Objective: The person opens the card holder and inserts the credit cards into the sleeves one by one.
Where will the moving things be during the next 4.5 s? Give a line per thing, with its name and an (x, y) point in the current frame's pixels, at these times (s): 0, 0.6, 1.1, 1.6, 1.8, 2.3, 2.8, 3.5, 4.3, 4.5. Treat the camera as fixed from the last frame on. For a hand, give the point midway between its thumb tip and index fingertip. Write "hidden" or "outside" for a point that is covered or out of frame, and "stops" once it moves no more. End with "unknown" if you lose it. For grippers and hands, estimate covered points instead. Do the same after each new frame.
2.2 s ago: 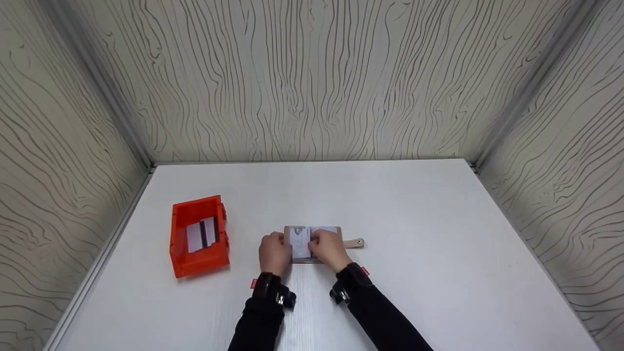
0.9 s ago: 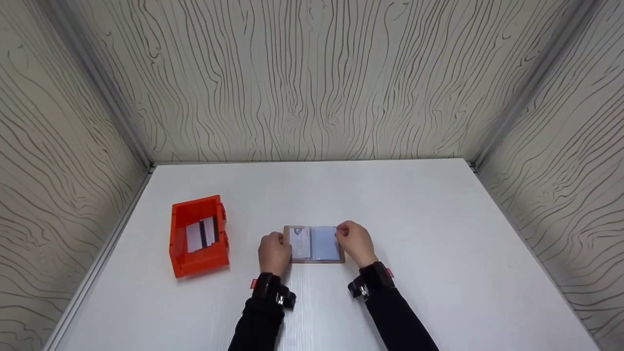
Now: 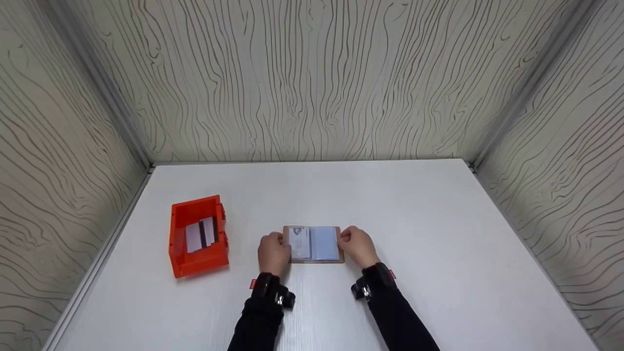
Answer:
left hand: (293, 249) (292, 249) (291, 249) (281, 239) (275, 236) (247, 223) (228, 218) (211, 232) (214, 241) (213, 243)

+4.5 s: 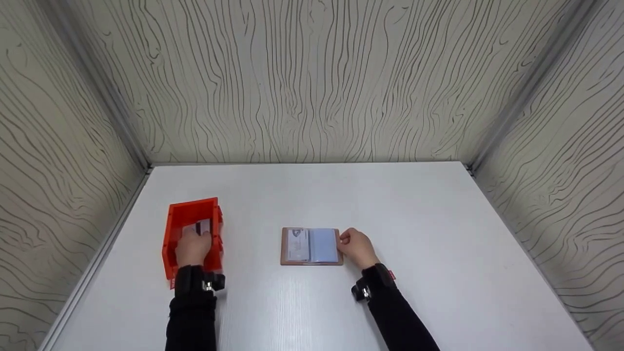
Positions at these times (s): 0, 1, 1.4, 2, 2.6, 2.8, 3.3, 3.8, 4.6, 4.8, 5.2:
white card with black stripe: (193, 237) (202, 233) (203, 233) (204, 233) (205, 229) (206, 228) (206, 229) (204, 228) (201, 214) (204, 209) (216, 207)
left hand: (211, 245) (215, 243) (213, 241) (210, 241) (206, 237) (209, 236) (212, 237) (206, 238) (199, 223) (203, 221) (215, 217)

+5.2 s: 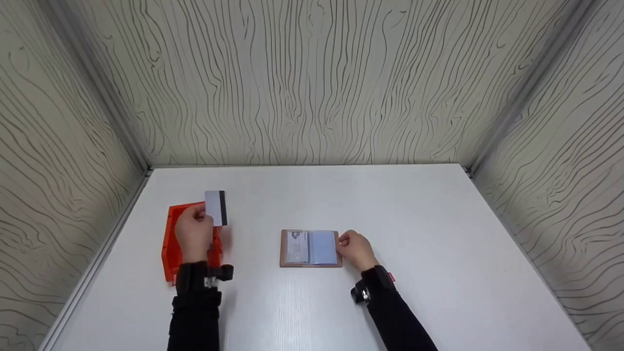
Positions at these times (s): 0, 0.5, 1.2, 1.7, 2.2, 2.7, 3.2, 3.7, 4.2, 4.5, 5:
white card with black stripe: (215, 209) (238, 211) (272, 226) (290, 238) (300, 243) (303, 245) (303, 246) (305, 246) (304, 246) (307, 246) (314, 246)
left hand: (214, 219) (237, 221) (270, 237) (288, 247) (298, 253) (301, 255) (302, 254) (304, 255) (303, 256) (305, 256) (311, 256)

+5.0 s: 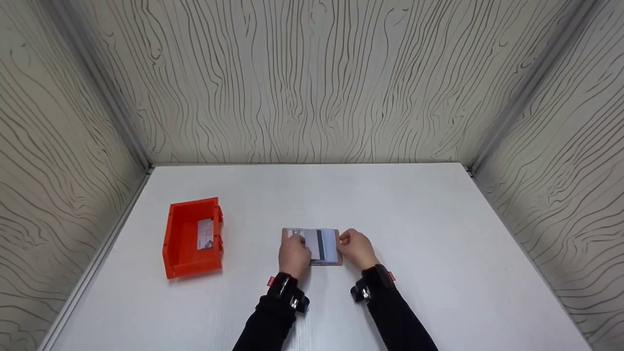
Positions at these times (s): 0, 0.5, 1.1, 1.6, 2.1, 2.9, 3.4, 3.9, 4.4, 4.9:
left hand: (312, 254) (318, 254) (320, 255) (309, 247) (294, 243) (290, 246) stops
right hand: (347, 251) (347, 250) (347, 250) (347, 249) (347, 250) (346, 250) (347, 250) (347, 249) (346, 245) (341, 239)

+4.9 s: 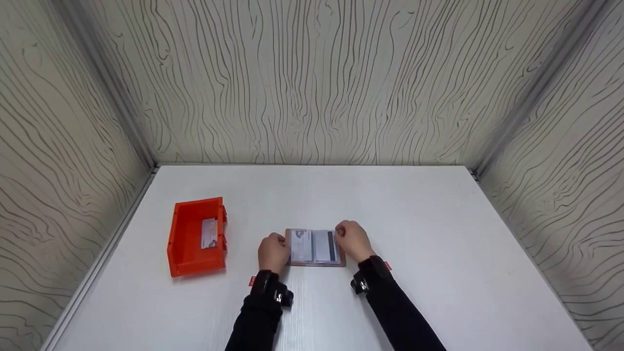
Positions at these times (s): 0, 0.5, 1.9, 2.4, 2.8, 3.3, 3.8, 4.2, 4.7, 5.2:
white card with black stripe: (326, 246) (325, 246) (324, 244) (320, 243) (316, 242) (313, 243) (308, 242) (305, 243) stops
right hand: (344, 241) (342, 240) (338, 233) (331, 232) (324, 233) (321, 234) (320, 237) (316, 246) (314, 251) (328, 246)

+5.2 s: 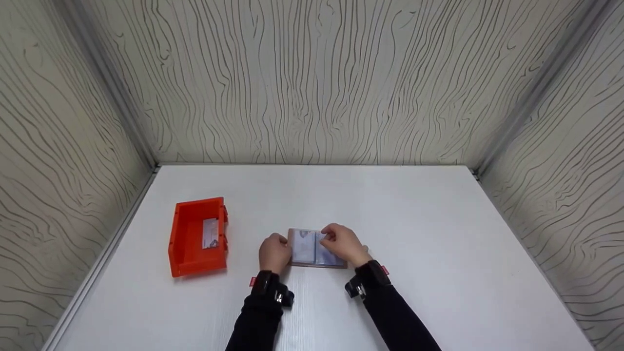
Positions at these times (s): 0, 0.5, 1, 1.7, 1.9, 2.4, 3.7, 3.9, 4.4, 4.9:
left hand: (294, 252) (294, 253) (295, 253) (295, 253) (295, 253) (295, 253) (261, 218) (247, 214) (218, 213) (210, 225)
right hand: (330, 246) (347, 242) (352, 247) stops

